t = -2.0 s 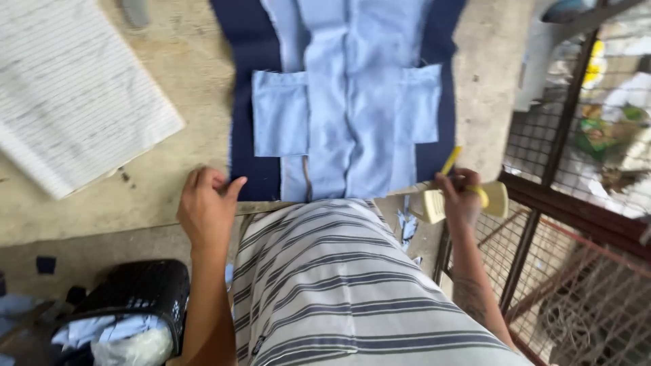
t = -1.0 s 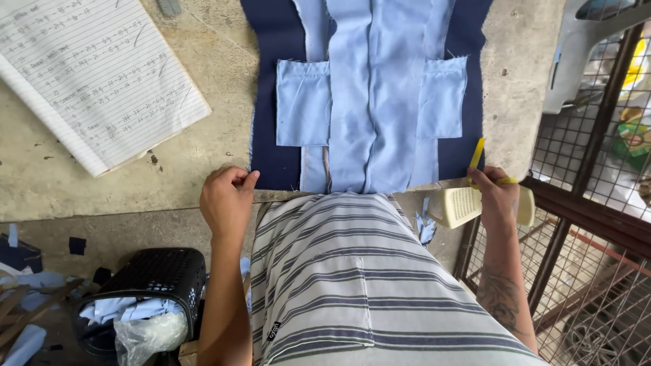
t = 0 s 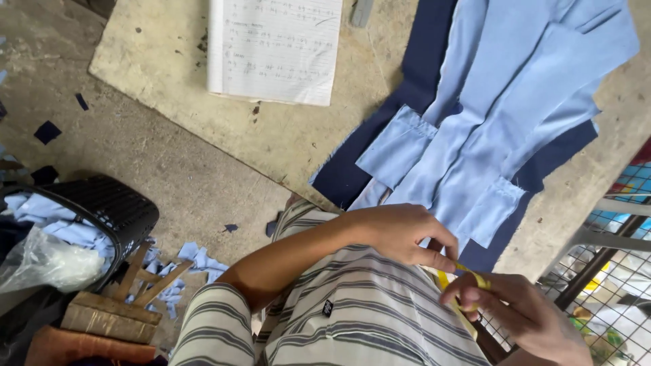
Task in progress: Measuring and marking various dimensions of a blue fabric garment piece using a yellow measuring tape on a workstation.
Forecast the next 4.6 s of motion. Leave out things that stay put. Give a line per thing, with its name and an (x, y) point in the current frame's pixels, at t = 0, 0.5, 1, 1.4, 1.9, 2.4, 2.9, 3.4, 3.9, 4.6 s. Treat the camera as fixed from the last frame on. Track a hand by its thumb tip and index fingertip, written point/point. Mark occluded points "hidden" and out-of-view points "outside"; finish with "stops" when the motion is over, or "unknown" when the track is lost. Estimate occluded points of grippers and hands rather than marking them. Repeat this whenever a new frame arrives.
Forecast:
yellow measuring tape: (463, 272) (471, 271) (411, 248) (329, 194) (396, 151) (397, 153) (313, 116) (316, 120) (314, 148) (336, 118)
red tailor's chalk: hidden hidden hidden hidden (513, 273) (527, 278) (444, 260) hidden hidden (501, 266)
left hand: (451, 269)/(449, 272) (418, 243)/(400, 247) (356, 238)/(373, 227) (191, 93)/(184, 89) (459, 237)/(461, 240) (446, 205)/(467, 214) (379, 206)/(378, 208) (400, 223)/(401, 220) (267, 100)/(268, 90) (464, 219)/(480, 200)
right hand: (471, 290)/(447, 306) (513, 284)/(496, 277) (509, 308)/(497, 290) (554, 300)/(546, 286) (479, 258)/(471, 250) (498, 262)/(494, 253) (423, 259)/(413, 253) (391, 241)/(383, 236) (487, 274)/(475, 276) (469, 255)/(467, 246)

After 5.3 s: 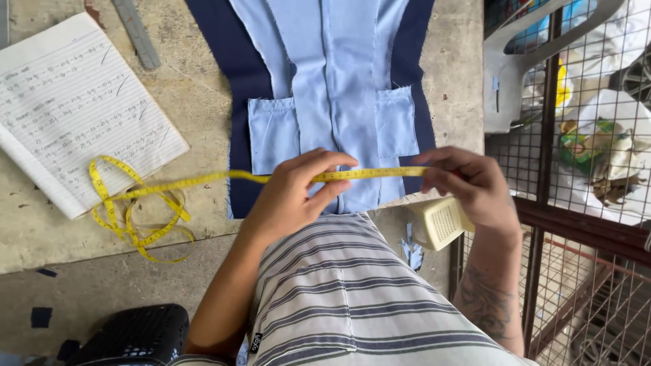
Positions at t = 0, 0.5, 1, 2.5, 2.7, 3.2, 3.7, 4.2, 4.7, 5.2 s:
yellow measuring tape: (209, 178) (207, 199) (206, 193) (224, 197) (218, 192) (218, 163) (226, 169) (240, 171) (280, 156) (287, 141)
red tailor's chalk: (434, 190) (461, 193) (468, 181) hidden hidden (445, 148) (433, 149) (450, 146) hidden hidden
left hand: (352, 185)/(362, 164) (334, 186)/(337, 203) (307, 183)/(310, 195) (162, 222)/(158, 223) (156, 215)/(152, 217) (174, 186)/(172, 198) (150, 190)/(147, 203) (147, 195)/(155, 200) (183, 195)/(192, 201) (219, 182)/(214, 167)
right hand: (428, 176)/(416, 162) (441, 161)/(433, 159) (451, 146)/(447, 142) (423, 109)/(418, 112) (423, 109)/(417, 111) (433, 110)/(425, 110) (422, 113)/(415, 114) (442, 115)/(438, 118) (437, 114)/(432, 114) (439, 110)/(432, 107)

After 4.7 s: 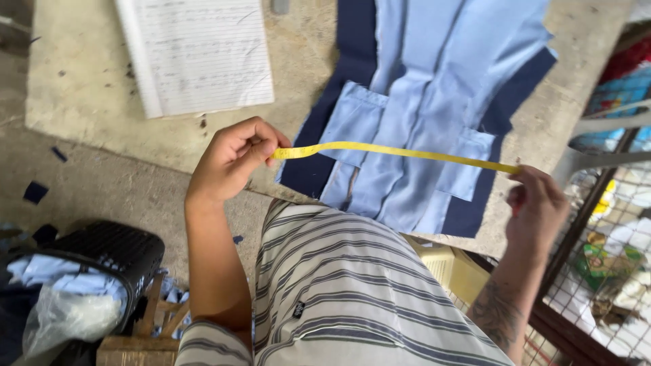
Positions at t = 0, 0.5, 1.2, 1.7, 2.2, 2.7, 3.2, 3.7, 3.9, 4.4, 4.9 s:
yellow measuring tape: (366, 147) (374, 137) (382, 158) (383, 153) (383, 147) (389, 154) (393, 146) (388, 142) (379, 147) (382, 152) (387, 145)
red tailor's chalk: hidden hidden (544, 211) (541, 209) (535, 208) (529, 206) (522, 204) hidden hidden hidden hidden
left hand: (276, 143)/(280, 153) (297, 146)/(296, 130) (288, 151)/(289, 157) (287, 159)/(293, 159) (299, 160)/(305, 160) (289, 147)/(287, 148) (287, 144)/(292, 140) (313, 156)/(322, 149) (323, 163)/(340, 147) (364, 169)/(385, 147) (365, 173)/(392, 153)
right hand: (520, 174)/(516, 172) (525, 170)/(521, 165) (558, 174)/(553, 175) (555, 171)/(550, 175) (508, 159)/(501, 157) (542, 166)/(536, 162) (537, 162)/(530, 158) (493, 157)/(488, 153) (449, 158)/(445, 152) (372, 190)/(372, 174) (364, 179)/(360, 176)

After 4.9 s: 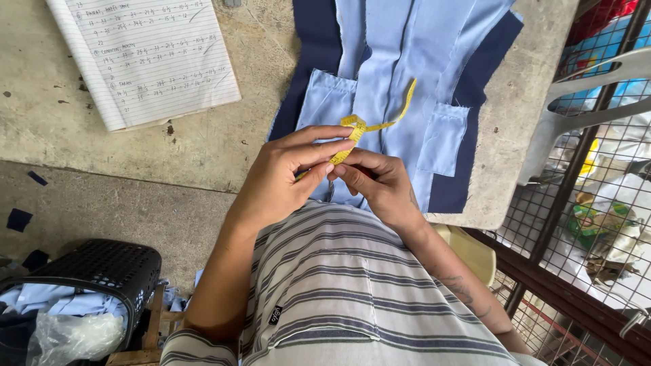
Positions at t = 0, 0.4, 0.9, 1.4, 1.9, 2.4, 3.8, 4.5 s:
yellow measuring tape: (353, 130) (337, 138) (255, 147) (219, 162) (198, 187) (207, 190) (237, 100) (315, 90)
red tailor's chalk: hidden (374, 171) (389, 177) (403, 183) (386, 187) (387, 192) (487, 170) (541, 163)
left hand: (333, 161)/(356, 138) (342, 157)/(347, 153) (54, 70)/(51, 60) (10, 122)/(14, 115) outside unknown
right hand: (335, 168)/(331, 165) (337, 169)/(350, 129) (354, 191)/(339, 185) (377, 191)/(375, 189) (357, 195)/(354, 203) (359, 203)/(345, 206) (483, 139)/(478, 137) (560, 120)/(556, 124)

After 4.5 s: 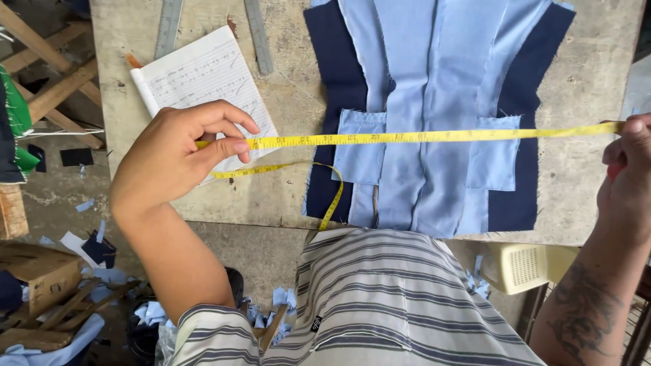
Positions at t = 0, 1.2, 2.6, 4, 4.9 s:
yellow measuring tape: (336, 139) (387, 16) (390, 12) (403, 15) (406, 19)
left hand: (244, 138)/(255, 134) (310, 13)/(309, 15) (307, 10)/(308, 15) (309, 16)/(301, 19) (308, 19)/(298, 20)
right hand: (631, 119)/(627, 124) (554, 11)/(561, 12) (558, 35)/(555, 10) (555, 39)/(565, 9) (553, 44)/(563, 14)

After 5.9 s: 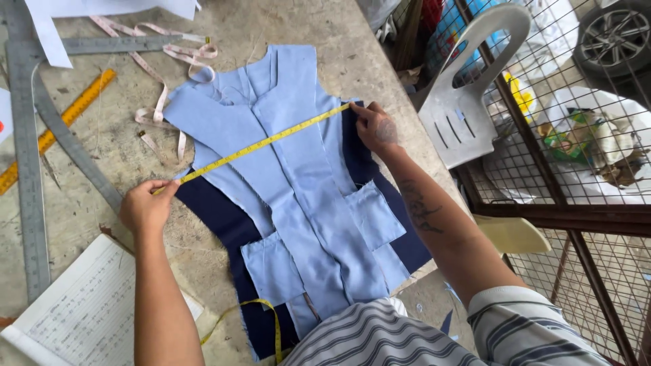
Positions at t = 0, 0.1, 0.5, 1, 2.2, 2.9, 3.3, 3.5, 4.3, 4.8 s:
yellow measuring tape: (249, 149) (251, 148) (245, 150) (239, 152) (231, 157) (247, 149) (251, 146) (242, 155) (246, 150) (193, 130)
red tailor's chalk: hidden hidden hidden hidden hidden (176, 179) (165, 158) (236, 115) (360, 101) (357, 97)
left hand: (178, 182)/(170, 187) (179, 184)/(169, 185) (177, 180)/(167, 189) (173, 180)/(168, 186) (175, 175)/(169, 186) (176, 178)/(168, 186) (175, 177)/(168, 187) (180, 179)/(172, 189) (174, 179)/(166, 188) (170, 131)/(164, 120)
right hand: (361, 118)/(352, 102) (361, 119)/(351, 102) (363, 117)/(351, 103) (367, 114)/(351, 101) (339, 119)/(332, 104) (175, 182)/(192, 190) (165, 158)/(183, 167) (236, 112)/(248, 125) (360, 100)/(367, 112) (358, 98)/(365, 109)

